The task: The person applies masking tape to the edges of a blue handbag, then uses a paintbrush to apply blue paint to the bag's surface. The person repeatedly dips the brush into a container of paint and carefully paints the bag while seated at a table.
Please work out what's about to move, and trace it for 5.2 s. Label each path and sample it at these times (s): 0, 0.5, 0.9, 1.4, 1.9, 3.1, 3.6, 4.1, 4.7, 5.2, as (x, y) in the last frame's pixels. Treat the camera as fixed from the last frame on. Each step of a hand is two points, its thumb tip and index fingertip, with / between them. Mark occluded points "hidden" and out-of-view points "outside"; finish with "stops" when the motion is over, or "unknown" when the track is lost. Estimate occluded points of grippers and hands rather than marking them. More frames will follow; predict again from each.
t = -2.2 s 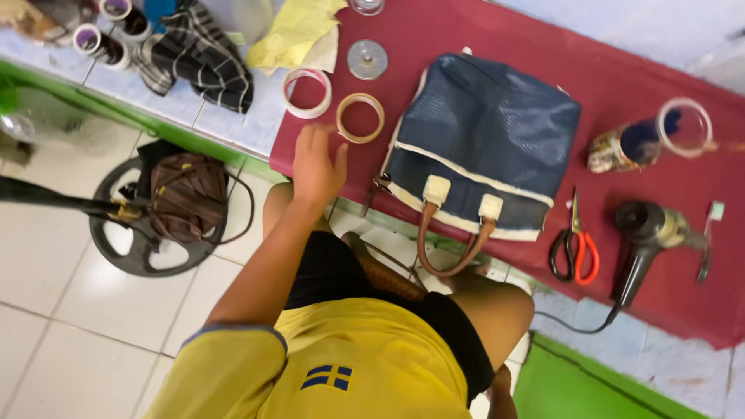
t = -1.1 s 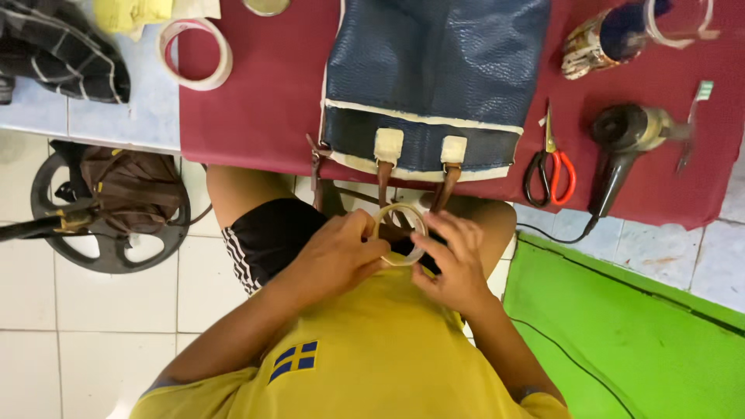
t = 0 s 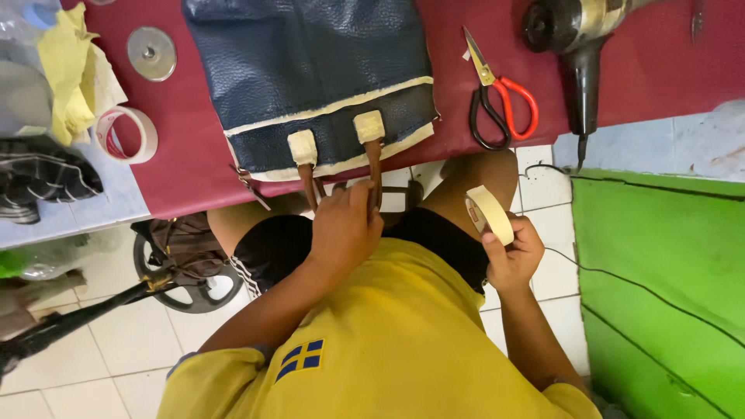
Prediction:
beige masking tape roll: (490, 216) (497, 223) (477, 229) (445, 236) (441, 233) (375, 245) (335, 256) (200, 137) (193, 149) (191, 146)
left hand: (373, 211)/(368, 184) (348, 138)/(347, 124) (337, 109)/(337, 101) (335, 86)/(335, 79) (335, 79)/(335, 73) (349, 261)/(341, 226) (292, 254)/(314, 243) (210, 156)/(198, 162) (214, 157)/(176, 149) (210, 161)/(170, 153)
right hand: (487, 233)/(495, 234) (491, 236)/(500, 240) (471, 243)/(482, 244) (446, 243)/(452, 254) (451, 243)/(448, 241) (383, 275)/(394, 266) (340, 281)/(346, 272) (386, 222)/(388, 208) (461, 141)/(465, 134) (425, 145)/(429, 134)

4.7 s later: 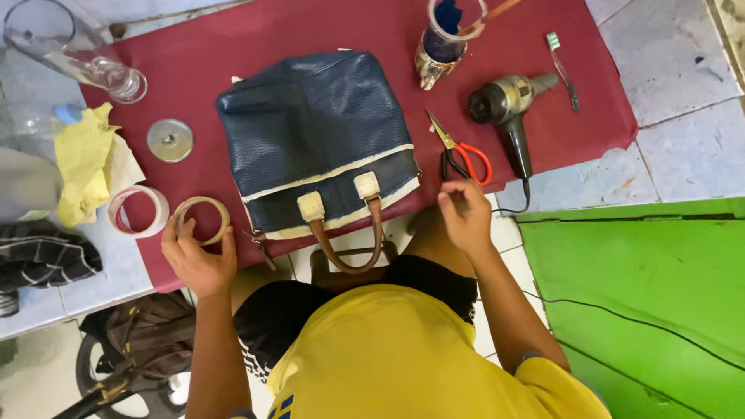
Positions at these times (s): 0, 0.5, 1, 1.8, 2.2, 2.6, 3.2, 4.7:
left hand: (229, 225)/(193, 220) (230, 227)/(191, 223) (223, 228)/(187, 225) (229, 240)/(202, 236) (325, 227)/(314, 213) (324, 201)/(295, 184) (342, 209)/(295, 176) (354, 213)/(305, 183)
right hand: (441, 193)/(444, 188) (411, 200)/(415, 191) (412, 165)/(412, 160) (447, 215)/(450, 212) (445, 239)/(466, 220) (443, 234)/(460, 219) stops

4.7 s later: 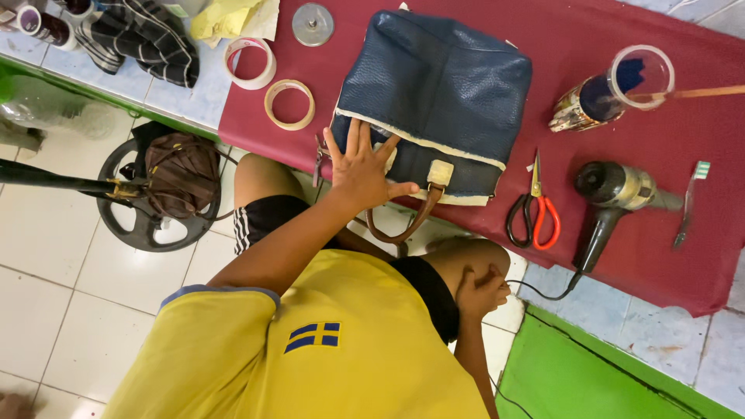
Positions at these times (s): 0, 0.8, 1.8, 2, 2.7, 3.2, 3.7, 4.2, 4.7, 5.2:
blue leather handbag: (431, 107) (433, 107) (433, 107) (433, 107) (433, 100) (441, 105) (443, 102) (446, 106) (450, 104) (459, 107)
small clear bottle with blue cap and label: hidden (366, 162) (516, 283) (523, 293) (474, 202) (454, 164) (461, 148) (456, 147) (464, 136) hidden
left hand: (420, 187)/(398, 135) (378, 261)/(377, 189) (451, 191)/(463, 169) (471, 172)/(483, 148) (463, 150)/(470, 142) (475, 138)/(479, 133) (476, 136)/(484, 132) (480, 139)/(485, 140) (485, 135)/(486, 137) (497, 137)/(491, 145)
right hand: (469, 270)/(492, 266) (470, 278)/(490, 275) (503, 287)/(552, 283) (509, 295)/(560, 295) (467, 225)/(513, 198) (458, 196)/(497, 172) (467, 178)/(502, 162) (464, 164)/(488, 154) (466, 149)/(474, 148) (470, 151)/(476, 153)

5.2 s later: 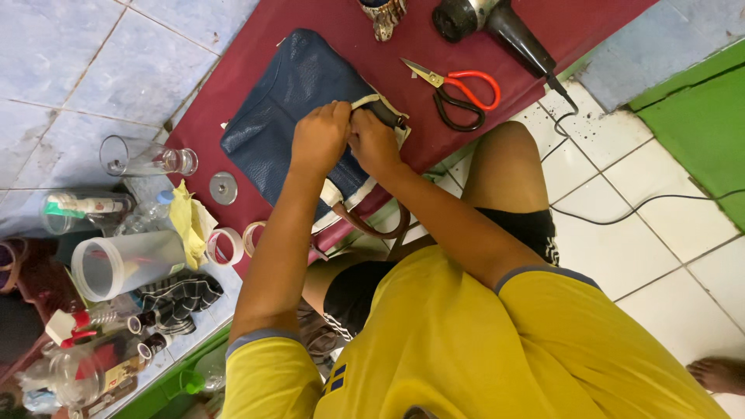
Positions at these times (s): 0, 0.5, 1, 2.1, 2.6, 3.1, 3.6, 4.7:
blue leather handbag: (310, 123) (312, 124) (309, 124) (301, 142) stops
left hand: (340, 110)/(343, 119) (341, 116)/(344, 120) (341, 118)/(342, 117) (349, 274)/(340, 272) (362, 296)/(354, 295) (331, 291)/(324, 288) (249, 248)/(236, 248) (251, 247)/(241, 248)
right hand: (351, 132)/(353, 129) (343, 144)/(345, 135) (341, 148)/(336, 143) (380, 195)/(370, 188) (416, 211)/(407, 205) (519, 187)/(527, 165) (515, 146)/(524, 129) outside

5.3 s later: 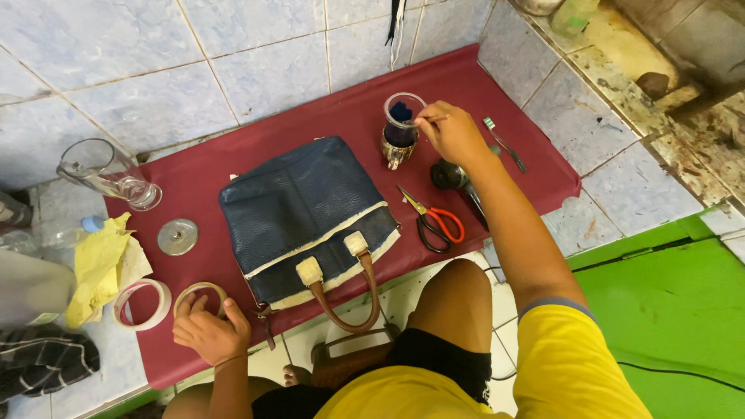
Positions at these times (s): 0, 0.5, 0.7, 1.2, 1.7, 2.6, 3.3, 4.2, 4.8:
wooden-handled paintbrush: (428, 119) (428, 118) (435, 109) (444, 112) (449, 118) (429, 123) (423, 125) (470, 292) (448, 289)
right hand: (418, 120)/(420, 124) (421, 118)/(421, 119) (428, 108)/(430, 111) (438, 110)/(439, 114) (445, 113)/(442, 119) (422, 119)/(426, 123) (417, 121)/(424, 127) (487, 297)/(487, 290) (465, 300)/(466, 291)

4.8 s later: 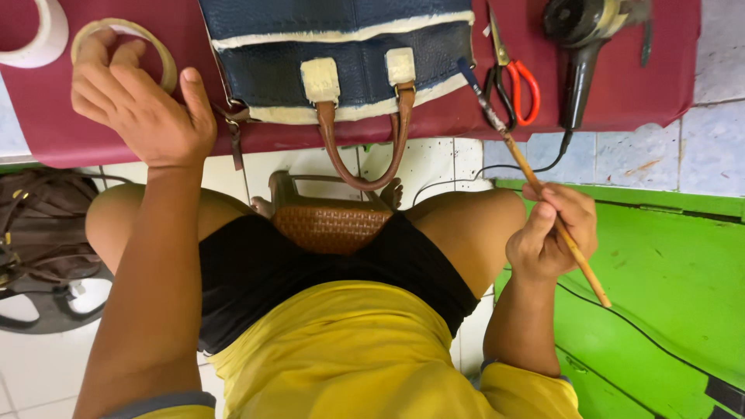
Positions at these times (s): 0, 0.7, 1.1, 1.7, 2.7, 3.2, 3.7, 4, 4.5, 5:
wooden-handled paintbrush: (534, 183) (543, 150) (546, 156) (554, 170) (543, 150) (534, 144) (511, 156) (523, 154) (519, 165) (506, 153)
left hand: (185, 72)/(142, 49) (197, 68)/(152, 57) stops
right hand: (549, 206)/(548, 193) (556, 164)/(551, 158) (560, 166)/(555, 162) (576, 186)/(568, 177) (561, 163)/(554, 159) (547, 158)/(542, 154) (517, 165)/(515, 161) (529, 164)/(526, 157) (524, 177)/(520, 172) (513, 158)/(511, 155)

